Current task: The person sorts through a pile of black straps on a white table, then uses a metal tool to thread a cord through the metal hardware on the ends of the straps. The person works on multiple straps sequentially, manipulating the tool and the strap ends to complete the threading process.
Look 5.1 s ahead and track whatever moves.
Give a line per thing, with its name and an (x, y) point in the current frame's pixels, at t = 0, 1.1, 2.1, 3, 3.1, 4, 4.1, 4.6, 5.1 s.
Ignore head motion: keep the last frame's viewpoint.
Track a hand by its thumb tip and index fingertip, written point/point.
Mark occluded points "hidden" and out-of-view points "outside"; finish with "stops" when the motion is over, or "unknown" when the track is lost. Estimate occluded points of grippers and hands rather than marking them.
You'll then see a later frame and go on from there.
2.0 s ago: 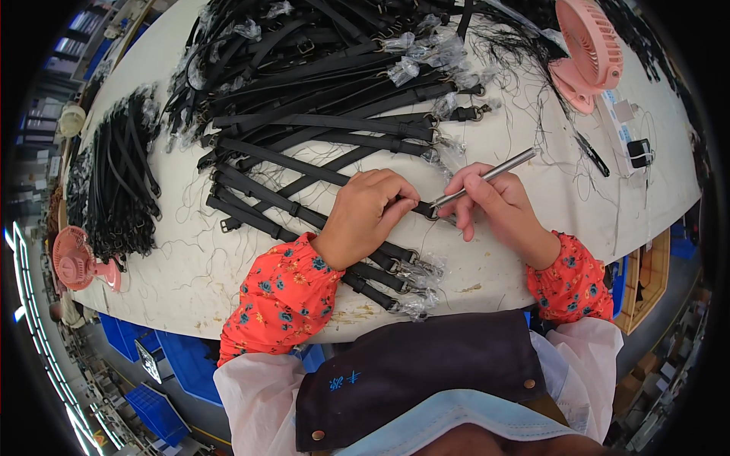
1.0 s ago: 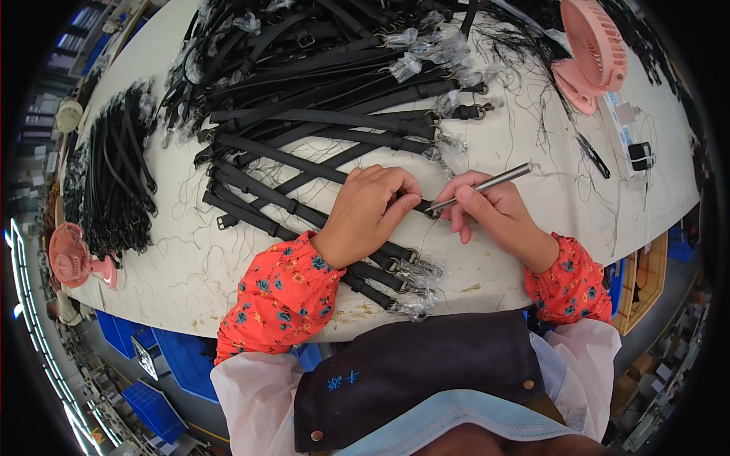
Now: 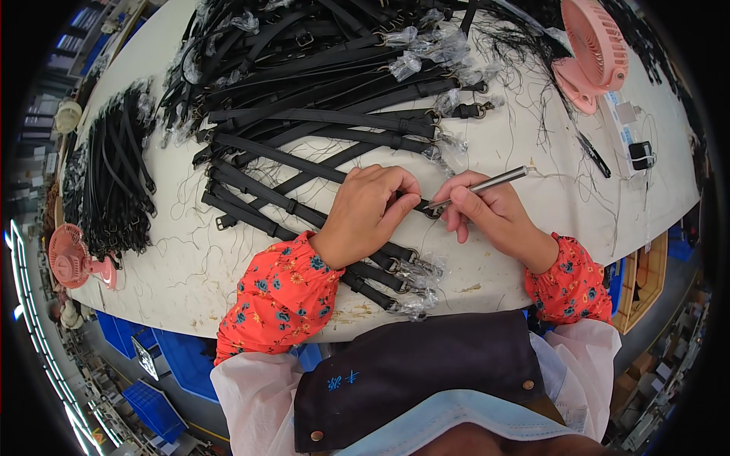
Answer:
silver pen-shaped metal tool: (478, 187) (491, 178) (480, 184) (496, 176) (497, 177) (483, 182) (483, 182) (481, 182) hidden
left hand: (414, 200)/(409, 197) (418, 204)/(416, 195) (406, 213)/(403, 208) (403, 211)/(406, 200) (403, 213)/(407, 199) (407, 198)/(409, 191) stops
right hand: (456, 188)/(439, 204) (471, 177)/(454, 200) (459, 184)/(442, 204) (476, 174)/(451, 175) (478, 172)/(451, 174) (463, 181)/(443, 195) stops

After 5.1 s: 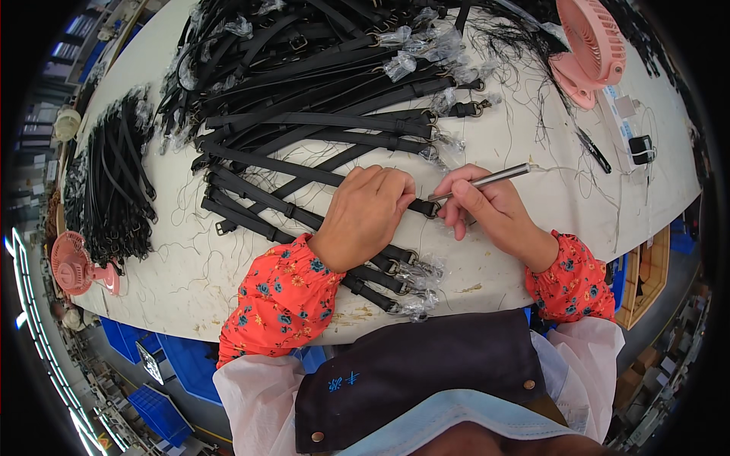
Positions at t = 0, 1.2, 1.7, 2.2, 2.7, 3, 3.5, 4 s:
silver pen-shaped metal tool: hidden (485, 179) (479, 183) (477, 184) (483, 188) (465, 204) (457, 204) (457, 207)
left hand: (407, 198)/(407, 193) (398, 208)/(403, 201) (399, 203)/(406, 200) (401, 202)/(405, 199) (391, 169)/(391, 175) (390, 166)/(390, 171) (393, 166)/(393, 171) (387, 161)/(389, 166)

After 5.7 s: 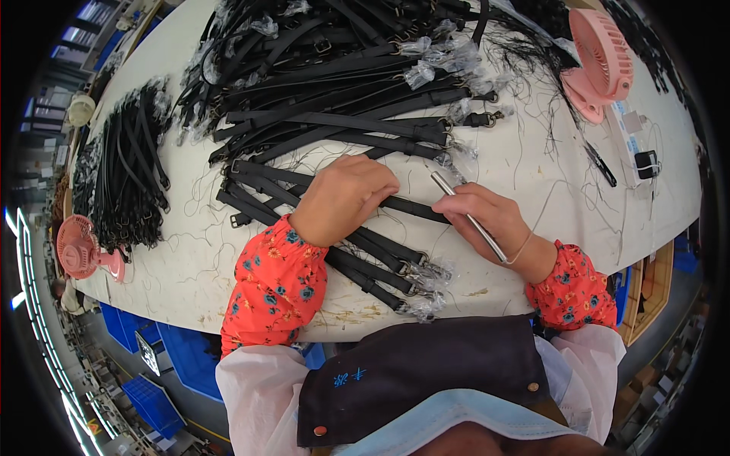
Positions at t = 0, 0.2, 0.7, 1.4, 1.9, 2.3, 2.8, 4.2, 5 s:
silver pen-shaped metal tool: (469, 215) (469, 215) (470, 213) (472, 207) (471, 208) (475, 209) (470, 230) (479, 195) (469, 212)
black strap with metal clasps: (344, 190) (345, 189) (345, 187) (355, 182) (352, 181) (361, 181) (364, 218) stops
black strap with metal clasps: (347, 137) (347, 137) (347, 137) (347, 137) (347, 137) (347, 137) (346, 136) (358, 174) (353, 181)
left hand: (389, 192)/(393, 187) (398, 188)/(398, 183) (401, 187)/(402, 185) (376, 176)/(375, 170) (410, 199)/(408, 203) (276, 115)/(277, 108) (372, 163)/(386, 132) (300, 163)/(313, 150) (286, 155)/(286, 122)
right hand: (456, 215)/(441, 205) (454, 213)/(440, 204) (454, 211)/(442, 202) (458, 203)/(447, 196) (457, 206)/(443, 197) (461, 211)/(444, 199) (451, 235)/(436, 222) (472, 199)/(464, 188) (464, 213)/(452, 202)

